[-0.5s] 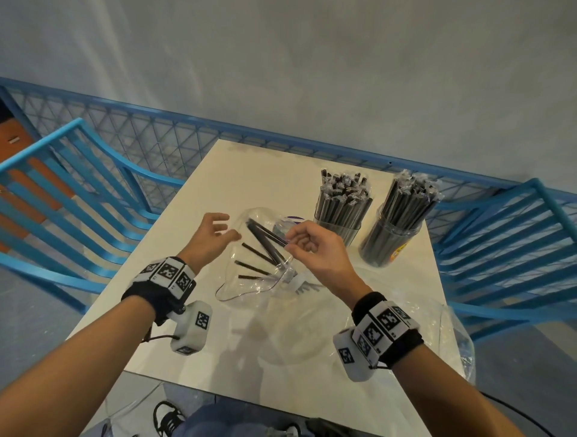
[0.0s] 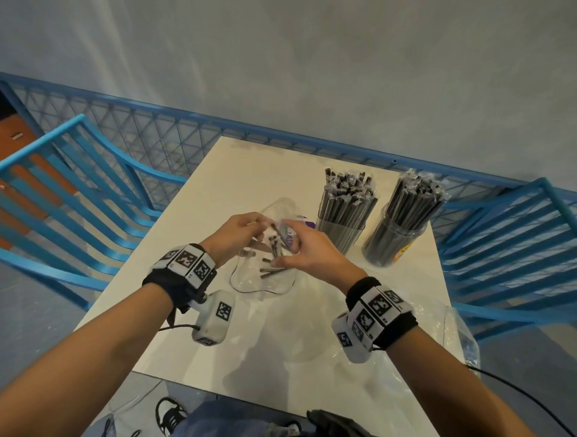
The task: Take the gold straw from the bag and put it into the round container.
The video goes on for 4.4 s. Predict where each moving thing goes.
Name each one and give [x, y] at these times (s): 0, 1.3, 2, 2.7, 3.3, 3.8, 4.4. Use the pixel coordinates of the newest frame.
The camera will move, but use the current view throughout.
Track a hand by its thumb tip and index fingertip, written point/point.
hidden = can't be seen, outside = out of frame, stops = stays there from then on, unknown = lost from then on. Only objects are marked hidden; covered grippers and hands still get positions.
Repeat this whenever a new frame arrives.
thick bunch of wrapped black straws: [275, 246] [480, 155] [411, 200] hidden hidden hidden hidden
thin bunch of wrapped black straws: [270, 271] [270, 271] [270, 271] [270, 271] [292, 253] [495, 141] [447, 169]
clear zip bag with dark seal: [266, 257] [299, 250] [299, 255] [295, 253] [277, 258] [293, 257] [296, 260]
left hand: [267, 225]/[275, 225] [275, 230]/[281, 213] [272, 236]/[278, 220] [272, 232]/[279, 216] [263, 233]/[268, 216] [266, 236]/[274, 220] [270, 239]/[277, 223]
right hand: [270, 260]/[278, 221] [494, 119]/[481, 138] [389, 215]/[402, 217] [309, 239]/[305, 224] [282, 253]/[283, 256] [534, 84]/[513, 101] [431, 160]/[434, 173]

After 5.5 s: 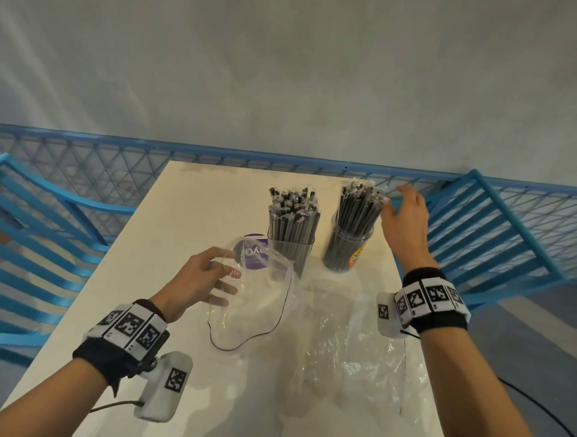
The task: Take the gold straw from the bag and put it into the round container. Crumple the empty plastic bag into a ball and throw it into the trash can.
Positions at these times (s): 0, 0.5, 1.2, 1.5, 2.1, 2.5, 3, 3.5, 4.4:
clear zip bag with dark seal: [254, 296] [261, 308] [259, 308] [291, 308] [361, 319] [396, 274] [437, 269] [445, 286] [492, 411]
large crinkled clear plastic bag: [361, 351] [361, 351] [361, 351] [361, 351] [416, 379] [562, 350] [557, 311] [565, 347] [525, 431]
left hand: [228, 266]/[238, 257] [262, 267]/[268, 256] [260, 270]/[267, 261] [284, 270]/[288, 261] [349, 272]/[354, 275] [414, 253]/[442, 259] [447, 305]/[433, 225] [431, 275]/[456, 262] [482, 421]/[473, 387]
right hand: [388, 202]/[399, 186] [366, 219]/[383, 183] [366, 205]/[370, 180] [379, 226]/[382, 198] [403, 322]/[406, 325] [454, 272]/[451, 278] [456, 268]/[436, 261] [458, 293]/[465, 256] [503, 428]/[500, 398]

